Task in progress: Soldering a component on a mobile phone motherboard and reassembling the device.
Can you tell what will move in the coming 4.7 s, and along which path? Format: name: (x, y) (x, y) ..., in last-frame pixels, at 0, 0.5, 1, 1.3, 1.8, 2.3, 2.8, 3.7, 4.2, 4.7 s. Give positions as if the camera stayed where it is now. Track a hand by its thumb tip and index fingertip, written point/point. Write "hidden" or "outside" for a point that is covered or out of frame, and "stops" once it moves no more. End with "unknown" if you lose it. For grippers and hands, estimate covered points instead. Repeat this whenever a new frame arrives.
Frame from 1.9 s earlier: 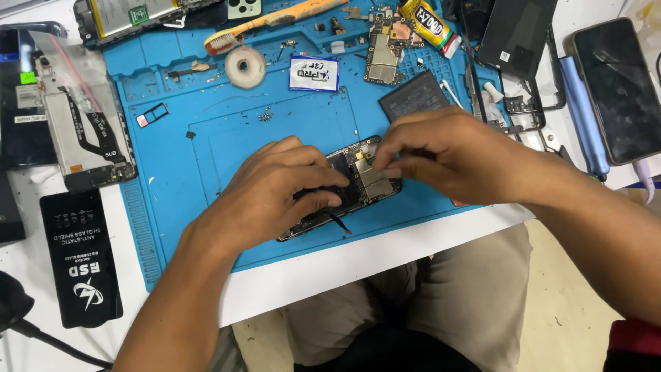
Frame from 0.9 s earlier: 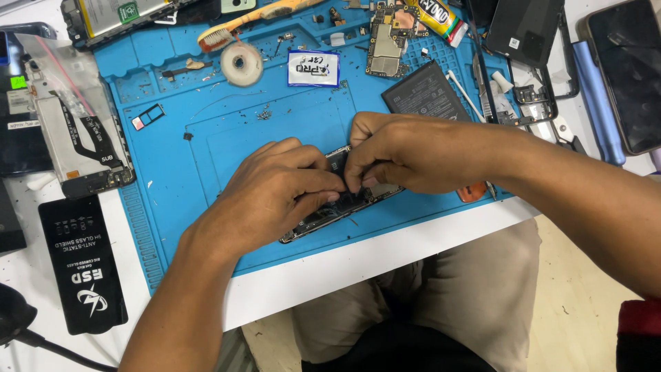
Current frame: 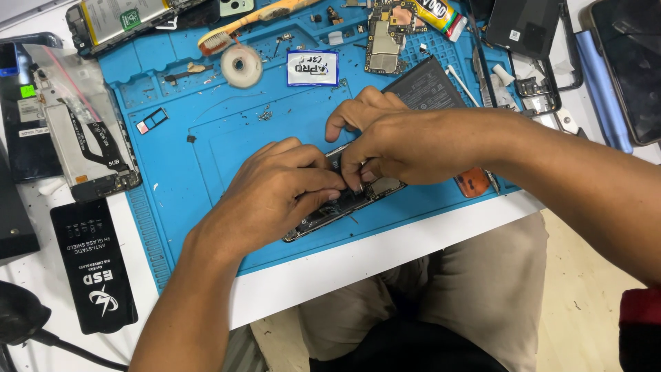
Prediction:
right hand: (376, 170)/(368, 194) (376, 171)/(368, 195) (373, 173)/(367, 195) (371, 175)/(367, 195) (371, 179)/(366, 196) (369, 177)/(365, 194) (374, 178)/(364, 191) (378, 175)/(347, 171) (371, 181)/(347, 172) (368, 182)/(345, 173)

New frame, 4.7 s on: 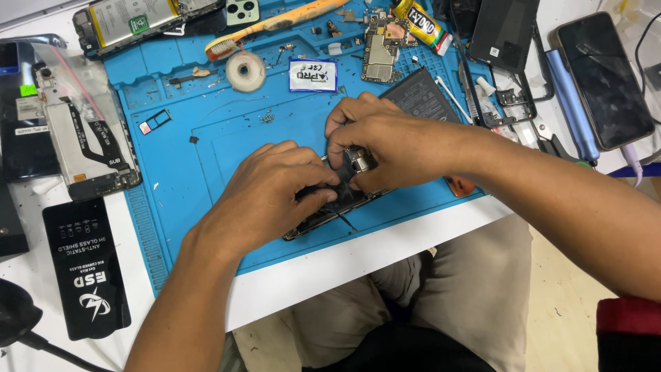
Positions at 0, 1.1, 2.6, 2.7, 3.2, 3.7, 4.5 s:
opened black smartphone with exposed battery and motherboard: (332, 190) (333, 188) (354, 176) (352, 177) (349, 179) stops
left hand: (333, 198)/(338, 186) (336, 197)/(344, 186) (358, 194)/(367, 189) (357, 194)/(370, 187) (350, 190)/(372, 178) (348, 193)/(371, 174) (364, 193)/(371, 177)
right hand: (361, 183)/(340, 174) (359, 182)/(341, 169) (411, 197)/(414, 180) (406, 199)/(409, 181) (401, 203)/(397, 177) stops

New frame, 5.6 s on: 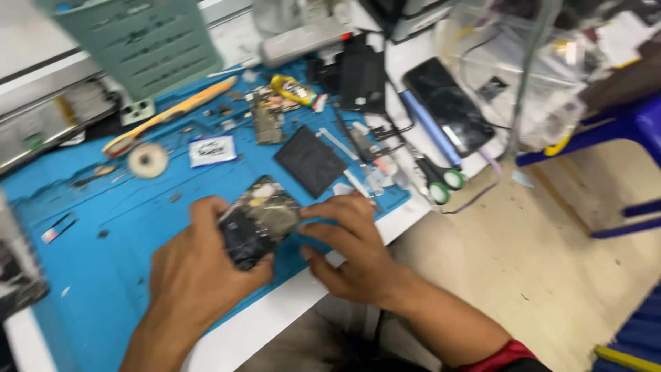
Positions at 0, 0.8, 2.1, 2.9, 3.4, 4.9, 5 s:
opened black smartphone with exposed battery and motherboard: (242, 240) (238, 205) (235, 238) (237, 260) (238, 262) (233, 270) (232, 271)
left hand: (271, 260)/(219, 214) (199, 215)/(201, 199) (167, 210)/(240, 190) (198, 217)/(274, 227) (209, 224)/(275, 215) (212, 224)/(268, 231) (210, 223)/(269, 235)
right hand: (304, 247)/(300, 229) (240, 247)/(251, 192) (251, 276)/(254, 218) (267, 207)/(260, 186) (262, 220)/(243, 191) (238, 232)/(217, 211) (236, 232)/(216, 212)

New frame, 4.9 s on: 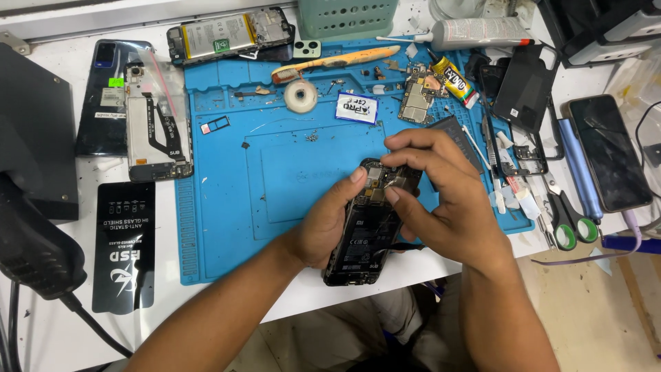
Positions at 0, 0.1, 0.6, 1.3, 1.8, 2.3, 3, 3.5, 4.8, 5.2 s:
left hand: (364, 172)/(410, 199) (363, 170)/(411, 203) (359, 166)/(409, 188) (363, 169)/(409, 199) (362, 171)/(415, 199) (360, 168)/(421, 193) (361, 182)/(411, 204) (366, 194)/(402, 194) (364, 180)/(388, 201) (363, 182)/(388, 208)
right hand: (392, 188)/(386, 161) (391, 188)/(384, 161) (387, 187)/(383, 163) (387, 176)/(380, 165) (413, 176)/(390, 162) (429, 191)/(433, 180) (424, 184)/(427, 189) (412, 183)/(423, 185) (408, 182)/(421, 186) (409, 184)/(422, 191)

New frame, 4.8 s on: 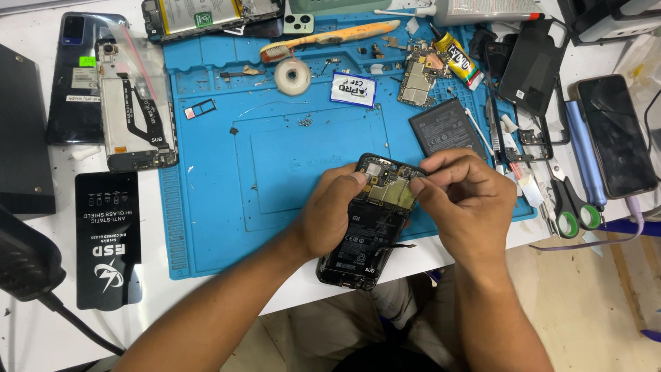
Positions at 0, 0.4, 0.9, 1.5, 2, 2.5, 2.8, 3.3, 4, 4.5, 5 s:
opened black smartphone with exposed battery and motherboard: (372, 221) (372, 222) (373, 227) (372, 227) (371, 222) (371, 223) (372, 224) (373, 229) (375, 235) stops
left hand: (367, 179)/(394, 202) (367, 181)/(393, 209) (366, 185)/(391, 208) (362, 176)/(365, 203) (355, 171)/(367, 191) (355, 173)/(380, 193) (357, 171)/(390, 190) (362, 175)/(375, 195) (361, 180)/(370, 194) (367, 173)/(367, 206) (369, 174)/(362, 206)
right hand: (414, 179)/(427, 183) (415, 181)/(428, 188) (417, 186)/(431, 192) (429, 186)/(432, 191) (426, 200)/(425, 175) (419, 191)/(428, 175) (421, 194)/(430, 176) (423, 200)/(433, 179) (427, 210)/(436, 190) (426, 214)/(437, 192) (427, 218)/(436, 193)

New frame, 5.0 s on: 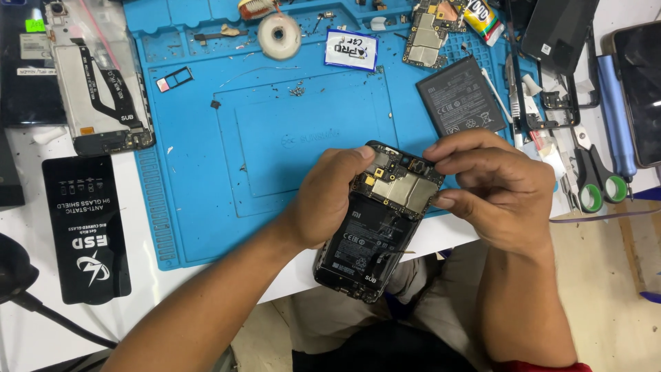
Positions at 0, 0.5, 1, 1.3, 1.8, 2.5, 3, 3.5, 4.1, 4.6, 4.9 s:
left hand: (369, 149)/(361, 185) (368, 161)/(370, 190) (370, 161)/(358, 191) (370, 162)/(361, 194) (374, 154)/(359, 189) (371, 154)/(355, 187) (372, 164)/(358, 192) stops

